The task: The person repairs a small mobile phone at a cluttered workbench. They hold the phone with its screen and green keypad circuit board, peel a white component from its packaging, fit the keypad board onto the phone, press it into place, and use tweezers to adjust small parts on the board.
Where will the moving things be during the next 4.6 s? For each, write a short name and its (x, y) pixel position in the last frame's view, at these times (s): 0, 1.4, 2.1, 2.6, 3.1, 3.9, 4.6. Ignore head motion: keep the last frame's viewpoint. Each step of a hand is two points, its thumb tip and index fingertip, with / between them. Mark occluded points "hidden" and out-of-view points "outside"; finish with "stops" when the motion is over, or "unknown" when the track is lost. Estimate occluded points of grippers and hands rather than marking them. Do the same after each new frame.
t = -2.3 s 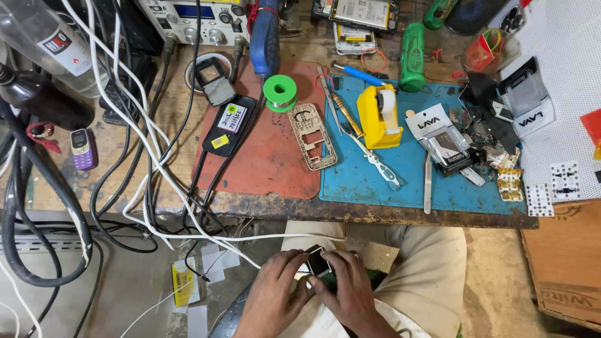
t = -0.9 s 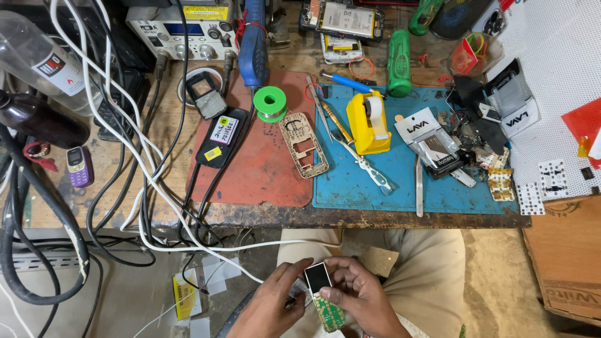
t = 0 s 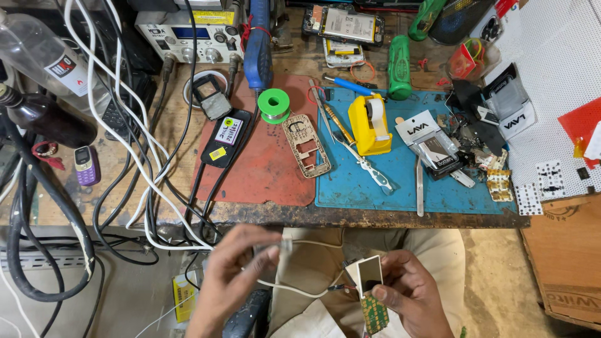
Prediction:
green phone circuit board with screen: (372, 293) (362, 275) (325, 224) (311, 209) (334, 214) (286, 232) (203, 201)
small white phone battery: (285, 247) (264, 166) (264, 166) (264, 166) (264, 166) (264, 166) (252, 165)
white charging cable: (293, 289) (226, 266) (254, 308) stops
left hand: (274, 254)/(279, 240) (352, 303)/(362, 282) (310, 221)/(308, 208) (302, 222)/(300, 213) (328, 265)/(307, 198) (284, 253)/(286, 210) (193, 216)/(182, 168)
right hand: (378, 289)/(382, 266) (366, 244)/(358, 228) (333, 256)/(362, 220) (306, 247)/(325, 214) (348, 236)/(348, 198) (296, 270)/(314, 224) (259, 180)/(249, 149)

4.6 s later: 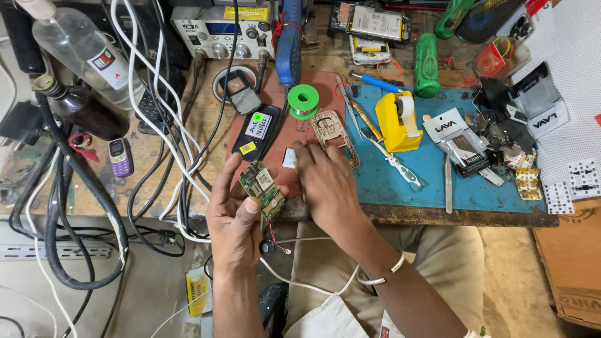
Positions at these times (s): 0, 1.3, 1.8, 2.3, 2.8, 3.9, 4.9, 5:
green phone circuit board with screen: (262, 189) (282, 197) (300, 211) (304, 210) (326, 212) (333, 211) (339, 211) (341, 212)
small white phone battery: (290, 158) (325, 200) (328, 212) (318, 218) (328, 224) (331, 223) (335, 221) (336, 222)
left hand: (257, 202)/(239, 157) (273, 215)/(265, 178) (294, 231)/(281, 192) (307, 235)/(299, 202) (318, 234)/(317, 201) (328, 225)/(322, 204) (334, 226)/(327, 204) (334, 230)/(328, 205)
right hand: (307, 171)/(299, 140) (322, 227)/(339, 197) (328, 244)/(344, 215) (315, 244)/(325, 212) (342, 233)/(351, 200) (344, 230)/(345, 213) (343, 228)/(351, 218) (345, 229)/(356, 216)

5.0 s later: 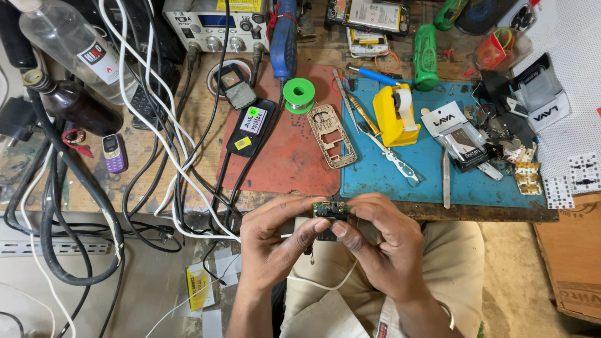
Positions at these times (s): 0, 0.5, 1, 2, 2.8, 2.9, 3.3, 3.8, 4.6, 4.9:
green phone circuit board with screen: (332, 208) (342, 239) (360, 242) (379, 207) (376, 220) (376, 220) (375, 214) (384, 228) (369, 260) (364, 236)
small white phone battery: (330, 219) hidden hidden (373, 223) (370, 234) (370, 234) (369, 228) (375, 237) hidden hidden
left hand: (324, 227)/(318, 202) (334, 220)/(344, 239) (352, 235)/(357, 244) (375, 239)/(362, 200) (368, 248)/(357, 220) (367, 246)/(357, 220) (369, 239)/(356, 218) (336, 230)/(328, 218) (352, 263)/(359, 276) (348, 244)/(355, 255)
right hand: (335, 226)/(347, 213) (356, 260)/(347, 245) (379, 269)/(362, 255) (387, 228)/(386, 210) (382, 244)/(384, 218) (381, 243)/(385, 221) (380, 237)/(384, 217) (386, 242)/(401, 223) (393, 300)/(375, 279) (384, 271)/(371, 260)

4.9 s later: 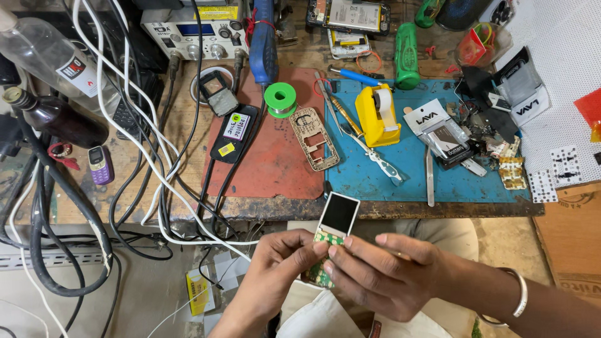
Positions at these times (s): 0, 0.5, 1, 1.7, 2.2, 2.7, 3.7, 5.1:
green phone circuit board with screen: (331, 238) (278, 155) (269, 152) (269, 149) (271, 150) (271, 151) (273, 152) (267, 151)
metal tweezers: (430, 177) (426, 163) (427, 149) (337, 166) (336, 174) (328, 178) (325, 165) (340, 166)
left hand: (317, 247)/(326, 257) (274, 167)/(281, 169) (267, 164)/(274, 165) (267, 162)/(272, 161) (267, 164)/(272, 161) (269, 163)/(273, 161) (270, 165)/(274, 162) (265, 164)/(269, 162)
right hand: (348, 273)/(333, 263) (414, 171)/(431, 162) (424, 162)/(433, 162) (328, 169)/(334, 156) (310, 177)/(311, 167) (303, 182)/(308, 173) (308, 167)/(312, 162) (341, 179)/(340, 176)

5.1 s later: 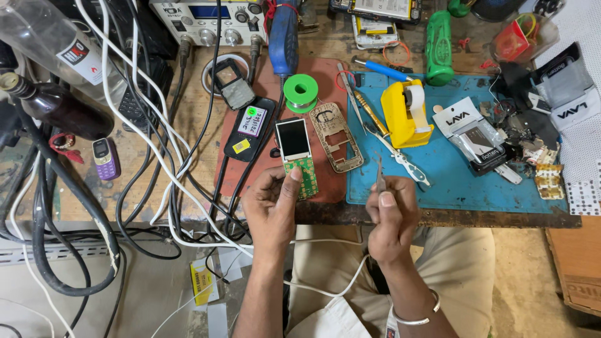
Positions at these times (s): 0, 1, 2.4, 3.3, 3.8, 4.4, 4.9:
metal tweezers: (380, 180) (357, 166) stops
right hand: (382, 195)/(378, 190) (331, 173)/(350, 160) stops

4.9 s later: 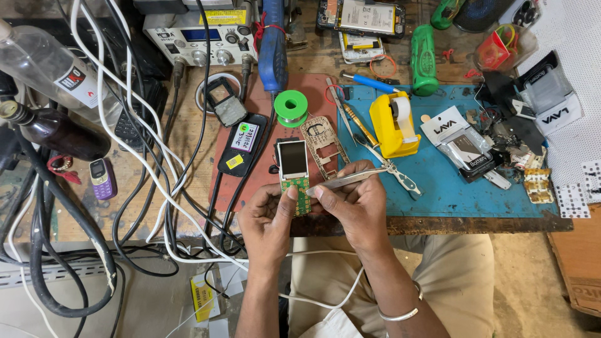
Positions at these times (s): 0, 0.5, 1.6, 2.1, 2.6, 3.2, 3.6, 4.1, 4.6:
green phone circuit board with screen: (295, 178) (295, 178) (295, 179) (292, 176) (292, 172) (291, 171) (289, 173) (289, 180) (282, 175)
metal tweezers: (347, 180) (347, 180) (347, 181) (384, 197) (312, 195) (312, 192) (307, 191) (310, 202) (302, 193)
right hand: (323, 190)/(343, 175) (322, 189)/(343, 175) (322, 191)/(342, 177) (366, 196)/(357, 184) (320, 207)/(319, 189) (323, 209)/(315, 189) (322, 213)/(311, 191) (326, 225)/(315, 201) (318, 219)/(309, 194)

